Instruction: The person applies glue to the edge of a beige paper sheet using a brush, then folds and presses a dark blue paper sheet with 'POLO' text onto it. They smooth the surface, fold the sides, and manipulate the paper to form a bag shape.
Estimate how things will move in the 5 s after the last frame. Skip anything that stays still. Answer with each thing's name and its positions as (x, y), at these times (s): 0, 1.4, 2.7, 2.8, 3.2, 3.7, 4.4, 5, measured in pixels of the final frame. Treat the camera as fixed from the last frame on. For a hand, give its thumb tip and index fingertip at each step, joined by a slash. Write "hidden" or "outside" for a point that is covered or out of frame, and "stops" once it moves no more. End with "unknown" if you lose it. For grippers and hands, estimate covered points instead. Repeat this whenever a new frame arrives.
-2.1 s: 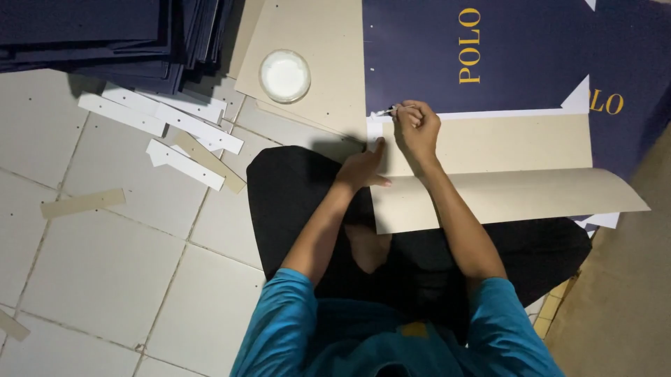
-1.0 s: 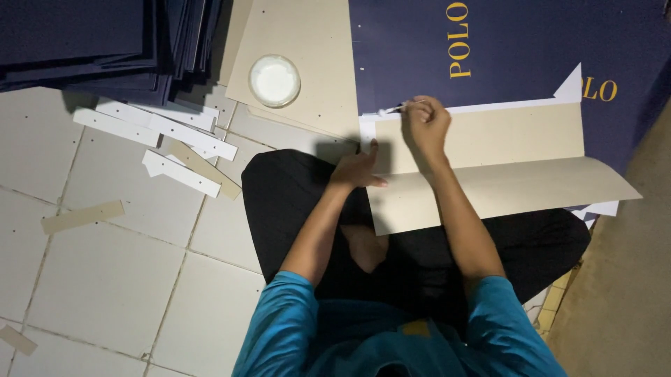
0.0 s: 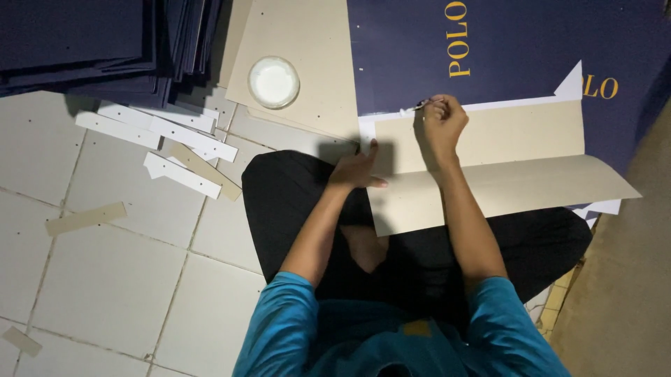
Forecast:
small glue brush: (419, 106) (393, 107) (452, 104) (459, 103) (423, 106) (420, 105) (435, 102) (438, 103)
right hand: (428, 106)/(431, 100) (407, 110)/(405, 102) (459, 102)/(459, 99) (473, 101)/(474, 97) (431, 103)/(432, 99) (423, 105)/(428, 99) (440, 101)/(442, 96) (446, 105)/(445, 99)

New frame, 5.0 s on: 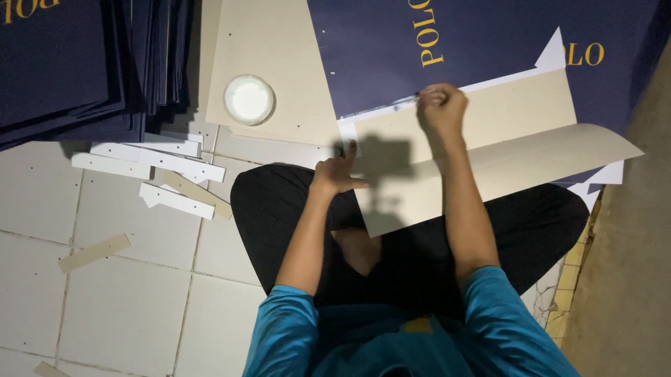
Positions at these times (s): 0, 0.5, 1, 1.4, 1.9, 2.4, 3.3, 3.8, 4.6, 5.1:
small glue brush: (413, 98) (402, 101) (426, 95) (457, 92) (456, 96) (349, 95) (262, 90) (352, 62) (442, 88) (434, 88)
left hand: (371, 188)/(353, 147) (373, 189)/(353, 146) (371, 188)/(354, 147) (371, 189)/(353, 147) (373, 189)/(352, 146) (342, 160)/(338, 131) (349, 160)/(327, 150) (345, 173)/(323, 147) (350, 177)/(330, 136) (350, 178)/(330, 137)
right hand: (421, 99)/(419, 93) (409, 95)/(412, 90) (433, 92)/(431, 86) (465, 89)/(465, 85) (465, 94)/(465, 90) (360, 88)/(364, 81) (271, 79)/(272, 74) (364, 55)/(363, 56) (448, 84)/(451, 80) (440, 86)/(443, 81)

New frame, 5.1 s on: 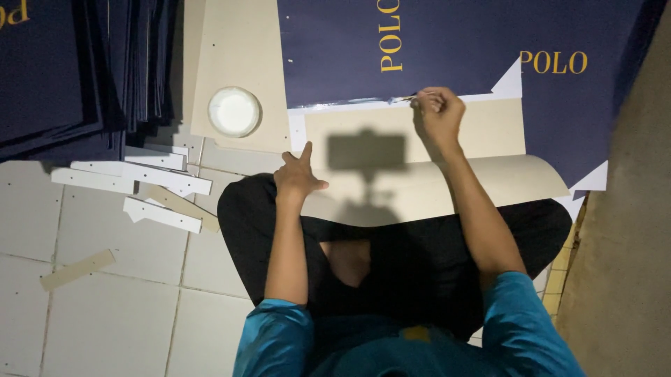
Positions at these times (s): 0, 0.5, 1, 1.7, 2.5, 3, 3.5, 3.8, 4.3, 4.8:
small glue brush: (410, 97) (417, 100) (431, 107) (408, 102) (420, 106) (381, 107) (389, 108) (403, 104) (416, 105) (430, 106)
left hand: (328, 188)/(308, 147) (330, 193)/(307, 150) (320, 198)/(307, 154) (321, 200)/(307, 157) (328, 198)/(311, 157) stops
right hand: (415, 96)/(418, 91) (423, 99)/(425, 95) (434, 106)/(434, 101) (421, 98)/(423, 95) (427, 103)/(425, 99) (390, 101)/(392, 96) (392, 104)/(394, 101) (413, 98)/(414, 93) (431, 99)/(428, 96) (444, 100)/(442, 96)

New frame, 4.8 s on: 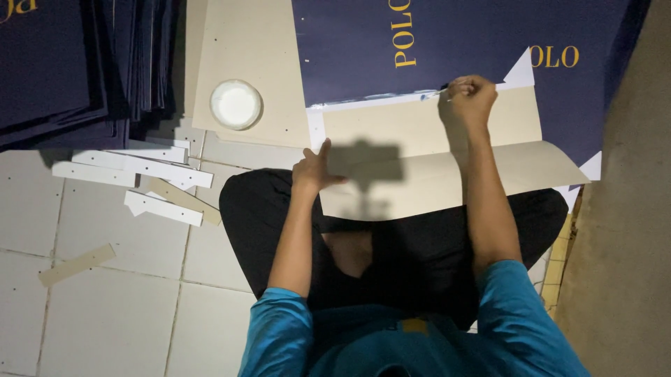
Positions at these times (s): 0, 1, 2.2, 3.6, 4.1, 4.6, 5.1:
small glue brush: (440, 91) (477, 90) (289, 102) (467, 74) (480, 97) (514, 96) (511, 100)
left hand: (347, 183)/(326, 144) (348, 182)/(329, 143) (340, 182)/(320, 142) (338, 185)/(312, 148) (338, 186)/(313, 154) stops
right hand: (455, 85)/(453, 81) (492, 85)/(490, 81) (296, 91)/(296, 82) (486, 62)/(488, 62) (494, 90)/(497, 92) (525, 90)/(525, 92) (521, 92)/(520, 93)

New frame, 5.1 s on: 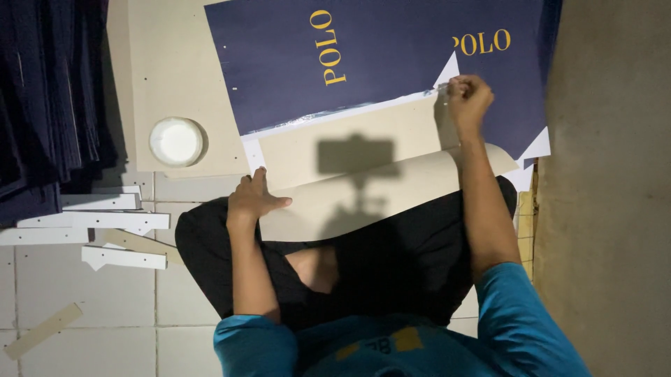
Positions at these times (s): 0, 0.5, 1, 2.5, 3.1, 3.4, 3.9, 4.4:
small glue brush: (446, 89) (398, 95) (392, 97) (387, 90) (402, 89) (452, 84) (456, 80) (449, 81)
right hand: (453, 80)/(453, 81) (404, 86)/(405, 88) (399, 90)/(401, 88) (394, 81)/(396, 83) (408, 80)/(412, 81) (470, 75)/(464, 75) (475, 73)/(467, 74) (459, 72)/(459, 73)

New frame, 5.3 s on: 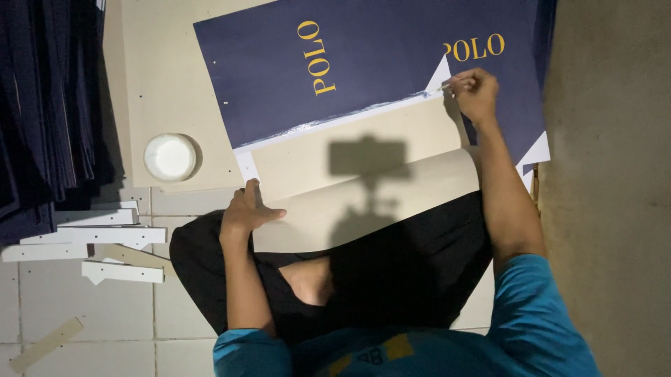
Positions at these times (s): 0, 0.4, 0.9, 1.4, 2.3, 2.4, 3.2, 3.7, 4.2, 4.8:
small glue brush: (443, 87) (452, 83) (358, 107) (442, 88) (449, 93) (436, 92) (412, 96) (440, 86) (426, 82) (283, 112)
left hand: (284, 214)/(256, 184) (282, 215)/(253, 183) (283, 217)/(254, 189) (282, 218)/(253, 189) (285, 218)/(256, 191) (285, 218)/(256, 190) (286, 219)/(256, 189) (287, 218)/(257, 190) (290, 210)/(263, 180) (285, 179)/(273, 156)
right hand: (452, 78)/(454, 78) (462, 73)/(465, 76) (364, 102)/(365, 97) (453, 80)/(454, 79) (466, 83)/(463, 82) (454, 80)/(447, 81) (420, 90)/(422, 88) (452, 79)/(450, 78) (441, 74)/(444, 72) (285, 102)/(288, 98)

